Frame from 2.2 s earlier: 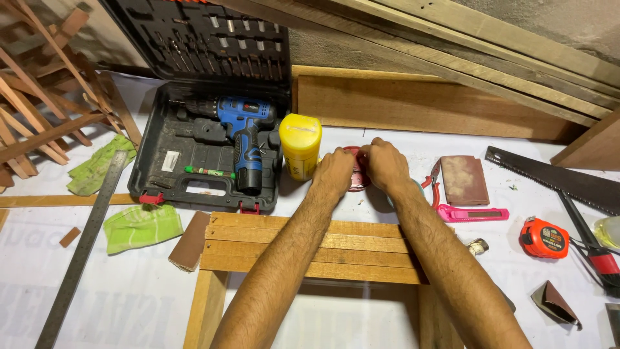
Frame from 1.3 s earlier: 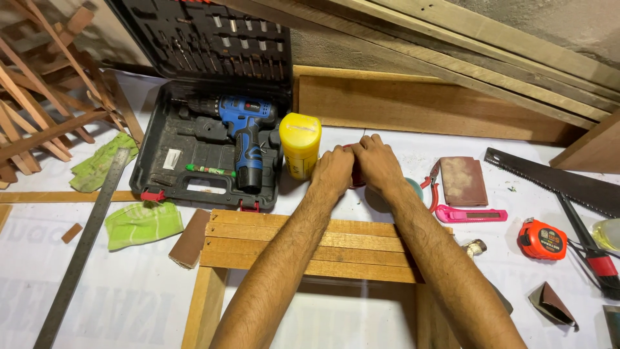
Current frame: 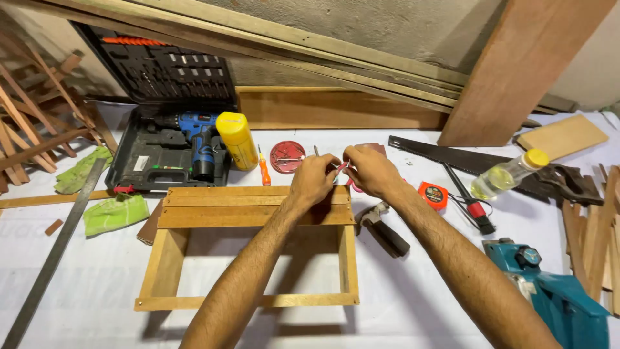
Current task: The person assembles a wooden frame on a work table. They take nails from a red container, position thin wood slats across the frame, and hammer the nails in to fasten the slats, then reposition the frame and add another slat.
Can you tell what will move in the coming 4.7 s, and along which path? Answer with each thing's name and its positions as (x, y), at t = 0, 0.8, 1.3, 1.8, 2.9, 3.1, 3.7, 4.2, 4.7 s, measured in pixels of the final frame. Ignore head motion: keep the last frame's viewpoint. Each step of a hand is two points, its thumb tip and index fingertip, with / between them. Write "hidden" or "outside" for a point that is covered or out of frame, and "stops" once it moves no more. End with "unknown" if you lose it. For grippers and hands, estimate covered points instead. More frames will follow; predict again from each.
claw hammer with black handle: (384, 231) (380, 214) (354, 169) (223, 222) (182, 203) (183, 202) (193, 200) (184, 210) (195, 201)
small metal nail: (340, 167) (372, 209) (279, 194) (153, 212) (166, 215) (164, 215) (167, 216) (168, 219) (174, 215)
left hand: (338, 170)/(338, 162) (377, 214)/(375, 208) (280, 194)/(278, 187) (152, 213)/(150, 210) (164, 219)/(164, 214) (166, 218)/(165, 213) (168, 218)/(168, 216) (171, 221)/(167, 214) (175, 221)/(158, 209)
right hand: (345, 173)/(346, 161) (381, 228)/(389, 211) (345, 192)/(345, 180) (200, 250)/(211, 249) (143, 227)/(156, 206) (144, 225)/(159, 210) (160, 224)/(180, 218) (147, 227)/(165, 218) (158, 220)/(180, 217)

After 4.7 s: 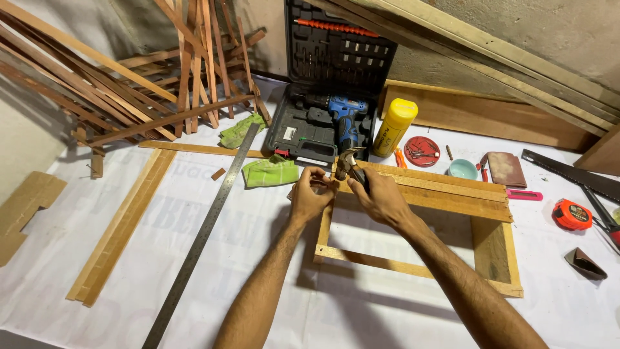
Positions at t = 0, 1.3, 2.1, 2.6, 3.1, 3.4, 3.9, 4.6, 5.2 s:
claw hammer with black handle: (356, 174) (343, 177) (394, 173) (512, 198) (548, 228) (534, 230) (533, 229) (550, 246) (550, 246)
left hand: (336, 187)/(323, 174) (336, 185)/(320, 175) (358, 188)/(354, 168) (481, 213)/(489, 193) (513, 233)/(523, 223) (508, 232)/(508, 226) (525, 231)/(527, 222) (420, 218)/(424, 172) (335, 214)/(316, 181)
right hand: (350, 180)/(360, 182) (343, 189)/(354, 187) (387, 183)/(399, 184) (499, 202)/(515, 205) (541, 233)/(555, 233) (526, 236)/(541, 233) (522, 236)/(537, 229) (436, 220)/(445, 171) (377, 212)/(373, 167)

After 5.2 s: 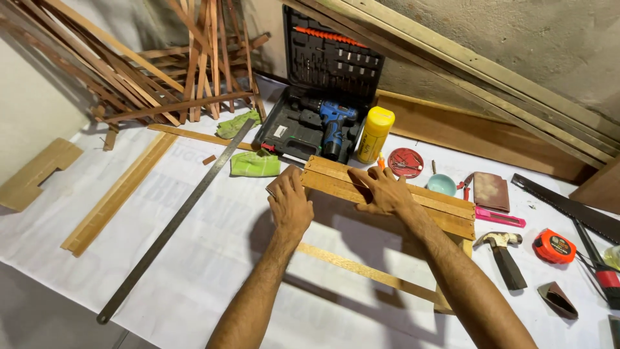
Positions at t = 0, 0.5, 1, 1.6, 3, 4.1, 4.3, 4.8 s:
slatted wooden frame: (378, 228) (392, 241) (470, 279) (446, 245) (387, 219) (399, 236) stops
left hand: (311, 203)/(295, 170) (316, 183)/(309, 170) (413, 197)/(413, 173) (457, 219)/(450, 192) (385, 259)/(387, 244) (388, 243)/(369, 241) (390, 242)/(366, 243) (388, 241)/(360, 242)
right hand: (353, 207)/(354, 164) (380, 210)/(380, 164) (471, 237)/(497, 196) (465, 222)/(542, 212) (405, 222)/(427, 226) (403, 233)/(420, 257) (404, 231)/(420, 254) (403, 234)/(415, 256)

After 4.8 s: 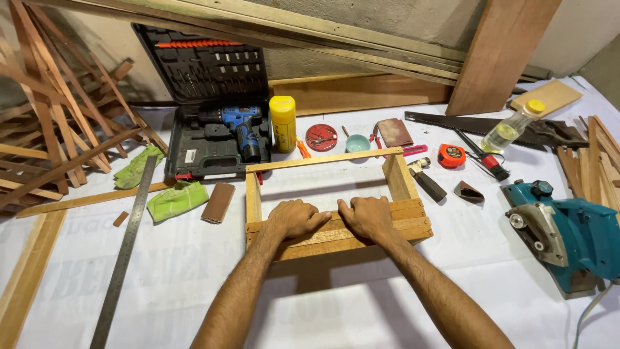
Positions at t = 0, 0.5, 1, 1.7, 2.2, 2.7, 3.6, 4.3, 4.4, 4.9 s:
thin wooden slat: (15, 273) (15, 273) (15, 273) (15, 273) (15, 273) (15, 273) outside (51, 236) (67, 225) (251, 186)
left hand: (330, 215)/(307, 228) (356, 183)/(346, 158) (355, 173)/(341, 146) (265, 177)/(253, 159) (95, 249)/(81, 242) (29, 276)/(8, 268) (9, 274)/outside (74, 214)/(71, 217) (88, 206)/(80, 204) (262, 186)/(246, 186)
right hand: (339, 203)/(356, 217) (376, 176)/(382, 162) (393, 157)/(395, 149) (285, 176)/(271, 163) (130, 227)/(107, 219) (67, 244)/(41, 246) (13, 245)/outside (81, 195)/(81, 191) (108, 194)/(110, 183) (285, 176)/(279, 169)

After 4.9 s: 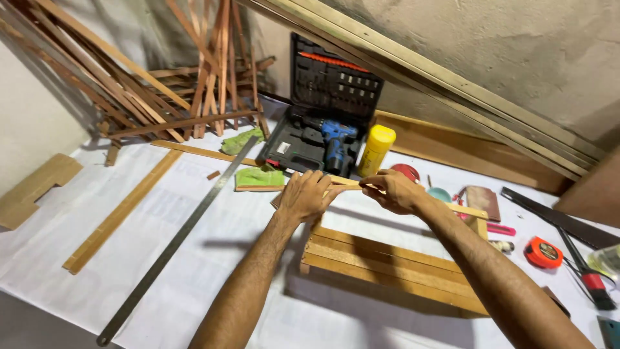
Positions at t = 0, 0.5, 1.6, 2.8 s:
thin wooden slat: (331, 188) (414, 235) (414, 239) (420, 242)
left hand: (341, 192)/(327, 187) (423, 242)/(408, 231) (419, 243)/(404, 236) (464, 250)/(443, 251)
right hand: (364, 192)/(360, 184) (447, 247)/(446, 237) (451, 248)/(443, 237) (500, 259)/(516, 268)

